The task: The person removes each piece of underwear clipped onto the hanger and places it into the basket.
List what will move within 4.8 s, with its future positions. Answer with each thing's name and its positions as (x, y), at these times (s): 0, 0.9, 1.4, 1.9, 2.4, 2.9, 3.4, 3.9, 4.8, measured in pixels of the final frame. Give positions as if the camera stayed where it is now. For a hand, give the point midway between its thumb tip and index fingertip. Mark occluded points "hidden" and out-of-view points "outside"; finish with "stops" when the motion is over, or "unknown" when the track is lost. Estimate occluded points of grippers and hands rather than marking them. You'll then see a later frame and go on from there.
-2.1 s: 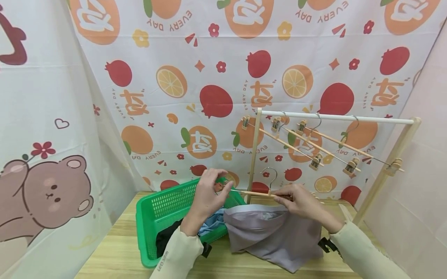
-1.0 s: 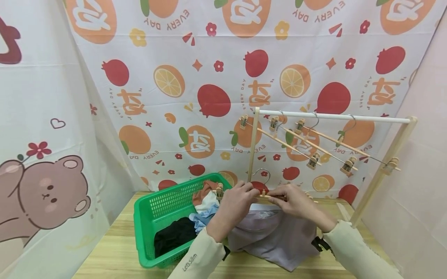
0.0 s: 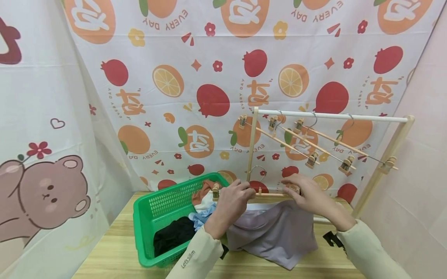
wooden clip hanger: (260, 195) (256, 194) (256, 194) (257, 194) (258, 194) (260, 195) (261, 195) (264, 196) (269, 194)
lavender underwear: (272, 233) (270, 233) (270, 243) stops
right hand: (270, 188) (285, 193) (285, 193) (283, 189) (272, 186) (258, 191) (253, 198) (254, 200) (259, 199)

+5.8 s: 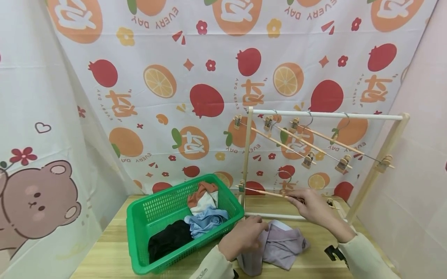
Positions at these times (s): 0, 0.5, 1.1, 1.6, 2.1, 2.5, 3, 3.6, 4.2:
wooden clip hanger: (287, 197) (297, 200) (312, 206) (316, 208) (316, 209) (318, 209) (316, 208) stops
lavender underwear: (272, 245) (274, 246) (277, 246) (277, 248) (275, 251) (272, 250) (258, 234) (241, 203) (198, 190)
left hand: (253, 240) (256, 242) (264, 249) (256, 254) (253, 251) (249, 244) (239, 218) (217, 188) (172, 179)
right hand: (275, 200) (286, 204) (300, 207) (305, 210) (306, 211) (307, 210) (306, 210) stops

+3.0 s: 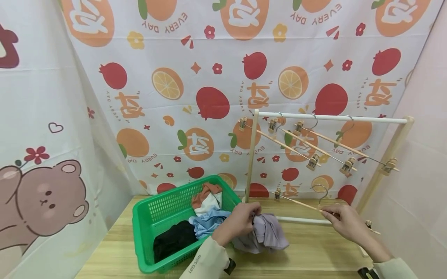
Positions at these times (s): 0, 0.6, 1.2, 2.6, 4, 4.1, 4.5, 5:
wooden clip hanger: (321, 210) (320, 210) (318, 211) (315, 211) (319, 205) (319, 204) (325, 200) (344, 192)
lavender underwear: (263, 234) (247, 203) (204, 191) (175, 209) (172, 214) stops
left hand: (244, 219) (223, 188) (178, 179) (154, 208) (237, 174) stops
right hand: (310, 212) (310, 213) (307, 213) (305, 214) (308, 207) (309, 206) (315, 203) (336, 195)

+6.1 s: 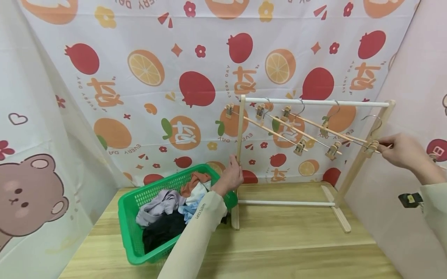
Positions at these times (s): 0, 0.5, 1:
wooden clip hanger: (367, 143) (373, 122) (359, 129)
right hand: (367, 147) (368, 125) (352, 132)

